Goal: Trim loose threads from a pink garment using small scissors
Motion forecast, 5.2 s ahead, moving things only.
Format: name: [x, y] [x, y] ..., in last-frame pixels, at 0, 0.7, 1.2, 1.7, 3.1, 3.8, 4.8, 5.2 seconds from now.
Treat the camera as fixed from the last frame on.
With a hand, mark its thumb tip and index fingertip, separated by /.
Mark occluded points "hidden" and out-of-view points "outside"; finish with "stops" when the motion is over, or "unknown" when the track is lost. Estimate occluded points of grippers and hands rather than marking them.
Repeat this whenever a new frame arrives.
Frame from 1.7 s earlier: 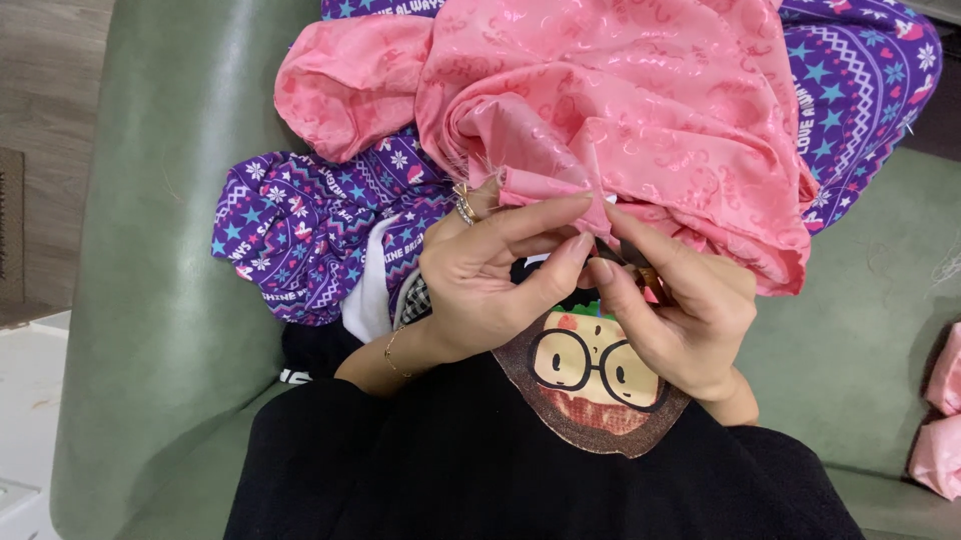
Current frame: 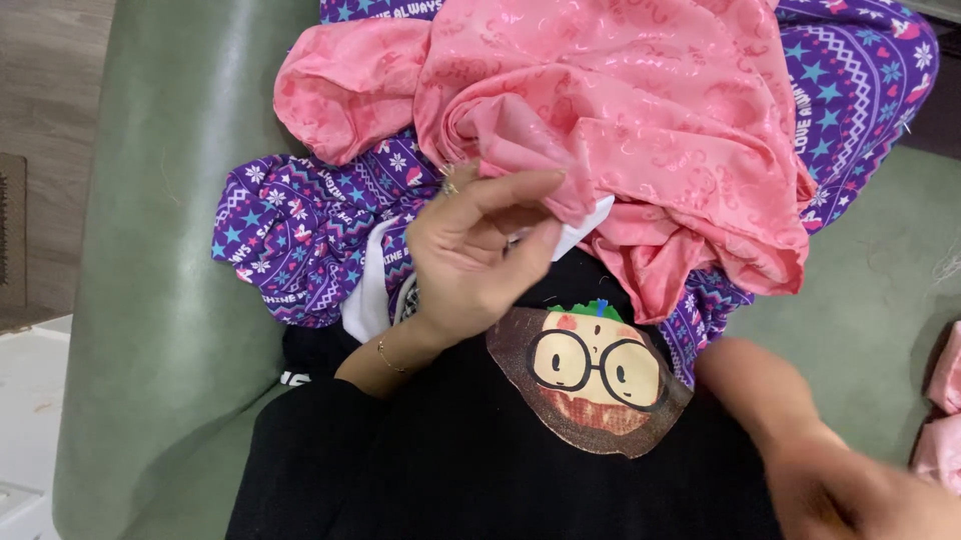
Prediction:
pink satin garment with white label: [593, 117] [613, 132] [601, 127] [601, 126] [582, 115] [586, 116] [627, 116] [580, 106]
small yellow-handled thread scissors: hidden hidden hidden hidden [592, 229] [639, 234] [910, 215] [788, 303]
left hand: [558, 227]/[549, 180] [469, 121]/[346, 41] [454, 103]/[325, 26] [441, 98]/[320, 28] [566, 224]/[543, 151] [568, 223]/[541, 150] [416, 119]/[337, 64] [302, 41]/outside
right hand: [812, 372]/[808, 377] [868, 306]/[867, 319] unknown

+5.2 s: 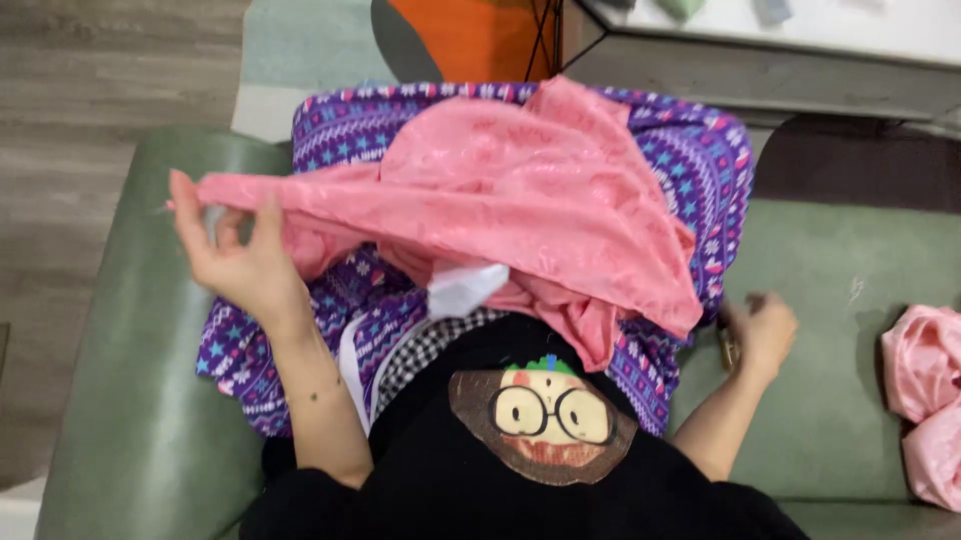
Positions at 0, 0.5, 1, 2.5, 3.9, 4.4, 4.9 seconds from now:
pink satin garment with white label: [495, 210] [517, 220] [524, 212] [511, 217] [520, 215] [515, 215] [502, 203]
left hand: [278, 194]/[175, 179] [515, 265]/[520, 264] [520, 233]/[533, 220] [345, 217]/[349, 187] [500, 251]/[500, 246] [346, 227]/[348, 224] [505, 285]/[508, 277]
right hand: [731, 305]/[752, 301] [635, 298]/[642, 288] [634, 286]/[632, 273] [618, 291]/[627, 236] [637, 257]/[640, 261] [706, 223]/[708, 234] [504, 290]/[501, 255]

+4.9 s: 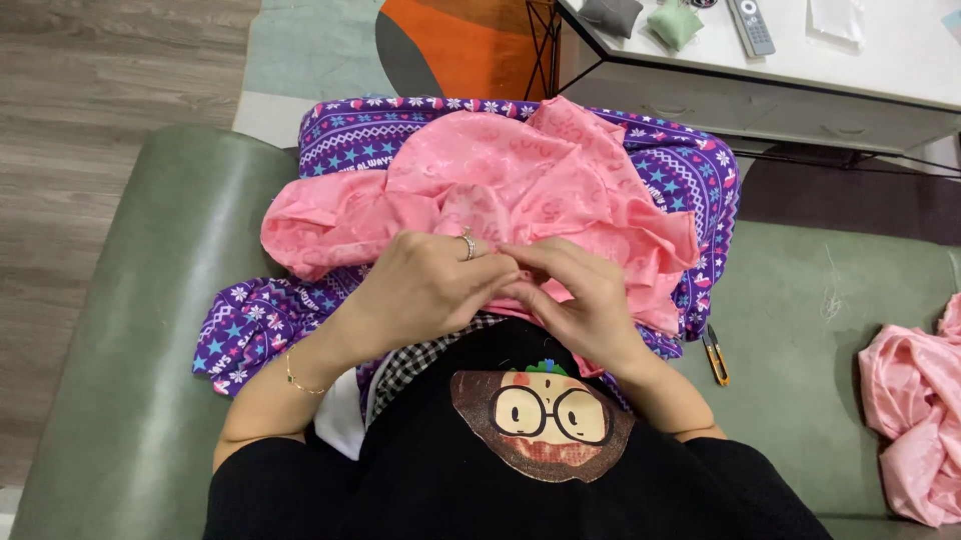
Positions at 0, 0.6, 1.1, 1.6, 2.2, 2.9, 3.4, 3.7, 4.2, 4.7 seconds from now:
pink satin garment with white label: [503, 202] [502, 218] [513, 219] [519, 218] [512, 223] [525, 221] [523, 212] stops
small yellow-handled thread scissors: [715, 355] [715, 355] [715, 355] [715, 355] [715, 355] [715, 355] [714, 356] [776, 307] [461, 185] [467, 192]
left hand: [507, 275]/[509, 269] [451, 249]/[450, 252] [415, 230]/[412, 226] [419, 174]/[415, 177] [394, 233]/[406, 227] [304, 214]/[306, 210] [309, 163]/[309, 163] [338, 143]/[305, 174] [422, 148]/[423, 140] [425, 152]/[432, 143]
right hand: [505, 280]/[504, 246] [644, 245]/[641, 249] [738, 219]/[735, 229] [789, 218]/[791, 221] [705, 305]/[710, 305] [752, 240]/[756, 240] [774, 324]/[775, 333] [797, 283]/[790, 297] [463, 181]/[453, 177] [442, 180]/[448, 188]

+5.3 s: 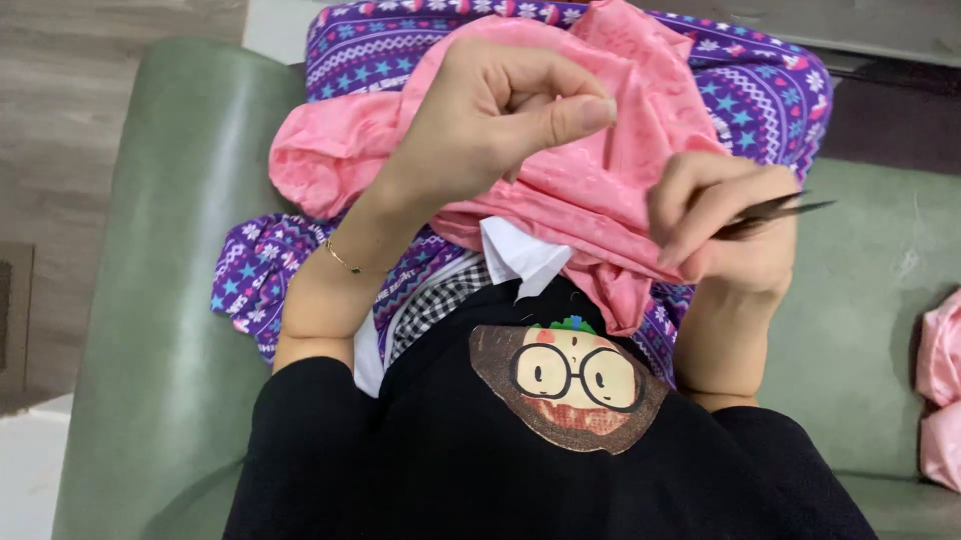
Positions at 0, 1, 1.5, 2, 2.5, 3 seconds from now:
small yellow-handled thread scissors: [758, 219] [720, 420] [797, 425] [885, 427] outside [839, 326]
left hand: [607, 115]/[605, 123] [755, 108]/[754, 107] [804, 127]/[809, 124] [913, 172]/[923, 167] [775, 260]/[788, 225] [732, 224]/[744, 194]
right hand: [660, 237]/[667, 240] [821, 444]/[812, 492] outside/[952, 519] outside [860, 338]/[867, 354] [744, 216]/[776, 221]

